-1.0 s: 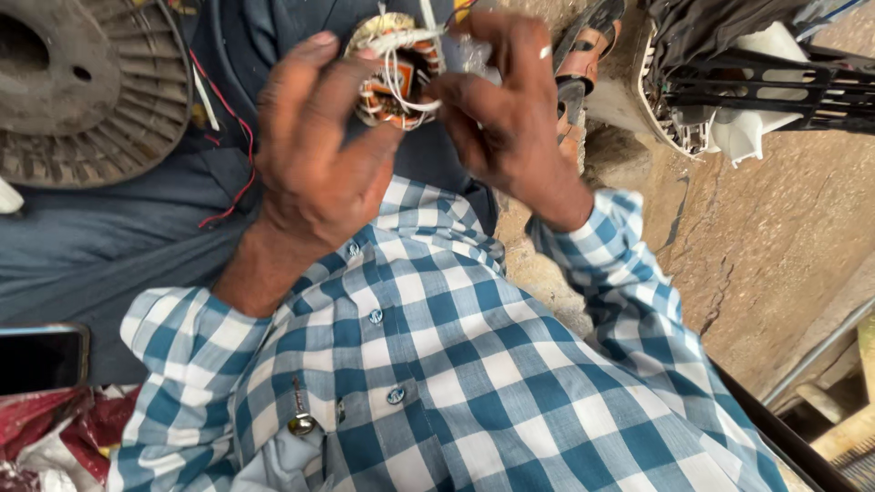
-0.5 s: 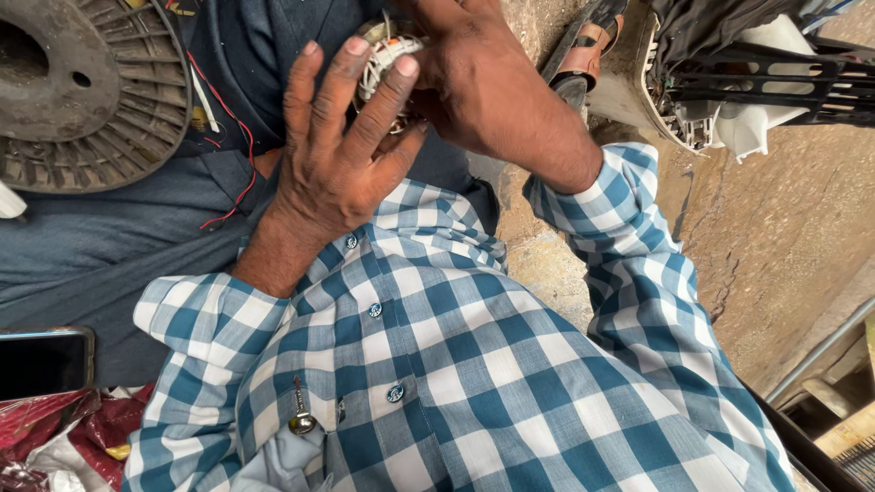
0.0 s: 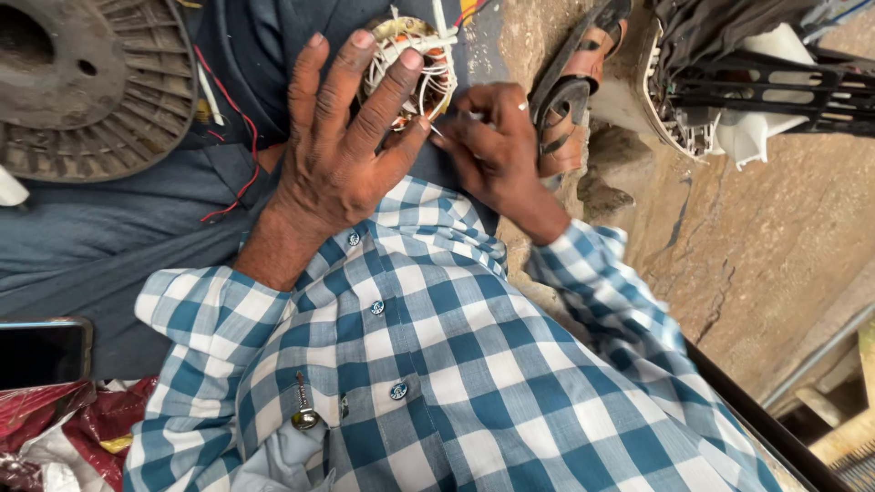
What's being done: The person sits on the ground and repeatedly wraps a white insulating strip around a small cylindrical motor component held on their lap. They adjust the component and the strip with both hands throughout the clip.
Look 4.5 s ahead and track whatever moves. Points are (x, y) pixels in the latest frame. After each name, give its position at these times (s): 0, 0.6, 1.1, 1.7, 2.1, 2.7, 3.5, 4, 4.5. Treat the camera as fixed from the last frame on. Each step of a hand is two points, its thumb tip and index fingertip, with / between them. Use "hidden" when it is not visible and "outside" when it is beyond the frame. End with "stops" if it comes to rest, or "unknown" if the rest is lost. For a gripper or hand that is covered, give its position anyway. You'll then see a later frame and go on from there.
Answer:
small cylindrical motor stator with wires: (406, 75) (401, 77) (408, 75) (408, 63) (428, 62) (416, 58) (414, 56) (418, 66) (421, 75)
white insulating strip: (435, 131) (437, 132) (439, 138) (429, 117) (422, 113) (411, 108) (424, 108) hidden hidden
left hand: (414, 133)/(418, 116) (408, 134)/(415, 123) (399, 111)/(387, 105) (410, 101)/(406, 82) (418, 83)/(407, 65) (407, 60)/(400, 39) (405, 54)/(409, 45) (430, 85)/(433, 62) (406, 82)/(409, 70)
right hand: (434, 136)/(447, 125) (423, 143)/(436, 110) (500, 108)/(489, 132) (441, 107)/(447, 116) (417, 94)/(424, 106) (412, 79)/(420, 94) (423, 85)/(436, 100) (427, 67)/(431, 93) (412, 66)/(433, 96)

